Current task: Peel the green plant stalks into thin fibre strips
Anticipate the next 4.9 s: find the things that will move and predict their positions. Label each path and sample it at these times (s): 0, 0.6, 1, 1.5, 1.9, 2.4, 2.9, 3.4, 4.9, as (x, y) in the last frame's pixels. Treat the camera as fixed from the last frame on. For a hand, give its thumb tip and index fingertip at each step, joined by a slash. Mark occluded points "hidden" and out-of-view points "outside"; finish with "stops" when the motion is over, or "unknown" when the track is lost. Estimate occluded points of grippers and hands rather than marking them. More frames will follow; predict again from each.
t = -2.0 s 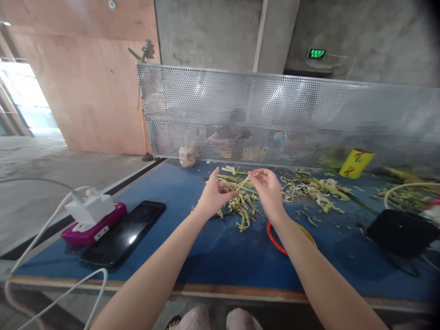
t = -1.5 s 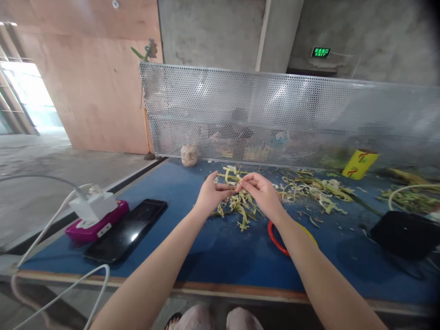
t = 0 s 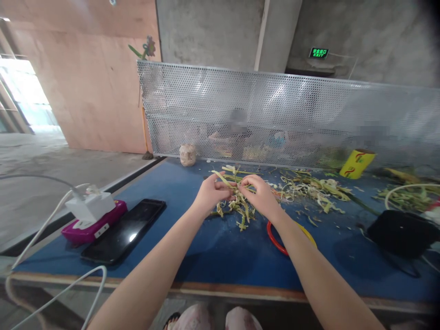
left hand: (235, 193)/(227, 173) (237, 192)/(228, 173) (237, 192)/(229, 174) (238, 189)/(230, 170) (236, 186)/(226, 167) (237, 187)/(223, 166) (233, 188)/(223, 166) (234, 187)/(226, 166) (235, 181)/(236, 176)
right hand: (241, 187)/(243, 191) (240, 187)/(243, 190) (237, 188)/(238, 191) (245, 179)/(243, 176) (238, 184)/(236, 177) (240, 183)/(238, 182) (239, 186)/(238, 184) (238, 186)/(236, 187) (234, 190)/(235, 197)

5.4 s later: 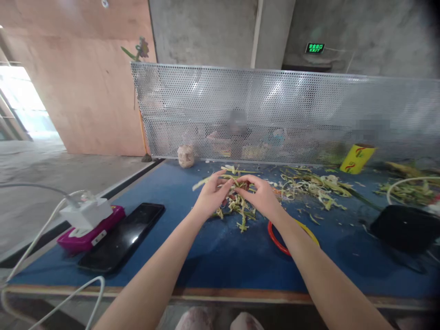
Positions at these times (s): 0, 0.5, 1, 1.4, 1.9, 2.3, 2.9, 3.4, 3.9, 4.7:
left hand: (232, 181)/(227, 171) (234, 185)/(226, 169) (236, 186)/(226, 168) (237, 187)/(228, 168) (238, 190)/(233, 171) (237, 187)/(232, 187) (239, 191)/(233, 171) (238, 189)/(234, 172) (236, 192)/(236, 183) (236, 187)/(230, 169)
right hand: (235, 189)/(234, 185) (241, 184)/(236, 180) (242, 181)/(238, 181) (241, 181)/(240, 183) (237, 185)/(242, 185) (239, 182)/(237, 184) (238, 185)/(238, 187) (240, 182)/(243, 184) (236, 186)/(240, 188) (235, 191)/(241, 172)

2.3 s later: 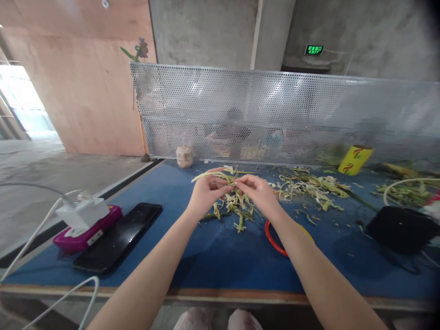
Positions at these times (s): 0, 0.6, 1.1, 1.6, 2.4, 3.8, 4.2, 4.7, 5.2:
pale green plant stalk strips: (232, 182) (233, 184) (235, 183) (232, 186) (232, 186) (232, 188) (231, 188) (235, 186) (230, 191)
left hand: (235, 188)/(230, 188) (237, 192)/(231, 172) (237, 190)/(232, 173) (234, 193)/(235, 184) (235, 187)/(229, 169) (234, 196)/(217, 161) (232, 196)/(219, 164) (233, 189)/(224, 171) (234, 188)/(230, 172)
right hand: (237, 183)/(235, 185) (236, 185)/(236, 188) (238, 183)/(241, 185) (234, 186)/(238, 189) (233, 192)/(239, 173) (232, 193)/(228, 186) (233, 194)/(231, 193) (236, 187)/(235, 189) (230, 197)/(232, 197)

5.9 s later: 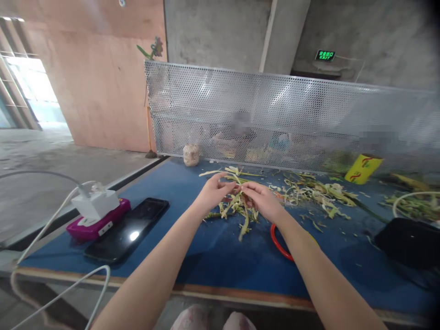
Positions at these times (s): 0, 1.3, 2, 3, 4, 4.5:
left hand: (238, 183)/(230, 173) (243, 191)/(232, 168) (244, 198)/(241, 180) (239, 181)/(227, 163) (240, 193)/(219, 165) (237, 190)/(217, 168)
right hand: (241, 188)/(238, 194) (242, 190)/(246, 184) (247, 189)/(247, 183) (239, 192)/(236, 185) (239, 188)/(240, 190) (240, 191)/(239, 190)

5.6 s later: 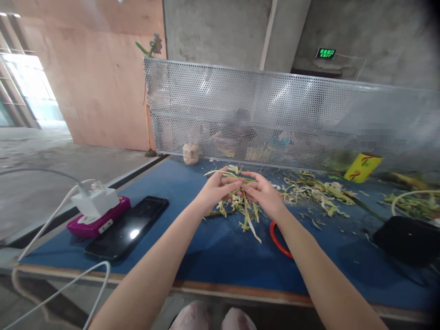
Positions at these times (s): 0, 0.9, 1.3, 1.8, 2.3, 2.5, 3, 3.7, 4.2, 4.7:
left hand: (243, 185)/(229, 166) (246, 195)/(237, 172) (239, 186)/(222, 159) (238, 187)/(221, 161) (239, 189)/(230, 158) (241, 193)/(229, 160) (241, 191)/(214, 162) (243, 199)/(233, 181) (235, 180)/(226, 169) (236, 181)/(233, 182)
right hand: (241, 184)/(242, 175) (248, 186)/(244, 170) (242, 186)/(245, 194) (241, 193)/(244, 203) (239, 187)/(236, 184) (240, 187)/(238, 176) (240, 188)/(237, 187) (240, 187)/(239, 187) (241, 184)/(237, 190) (235, 190)/(239, 195)

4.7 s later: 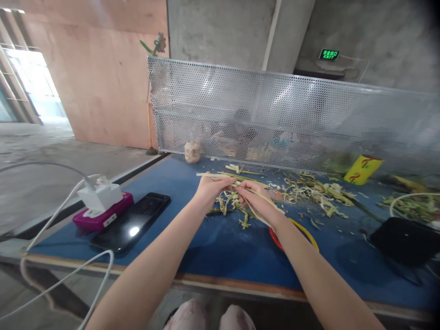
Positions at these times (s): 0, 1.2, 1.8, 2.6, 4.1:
left hand: (238, 180)/(234, 181) (242, 191)/(224, 165) (236, 182)/(221, 166) (239, 186)/(226, 170) (241, 188)/(229, 165)
right hand: (237, 188)/(241, 194) (244, 183)/(246, 179) (242, 187)/(247, 185) (247, 185)/(239, 180) (241, 187)/(245, 188)

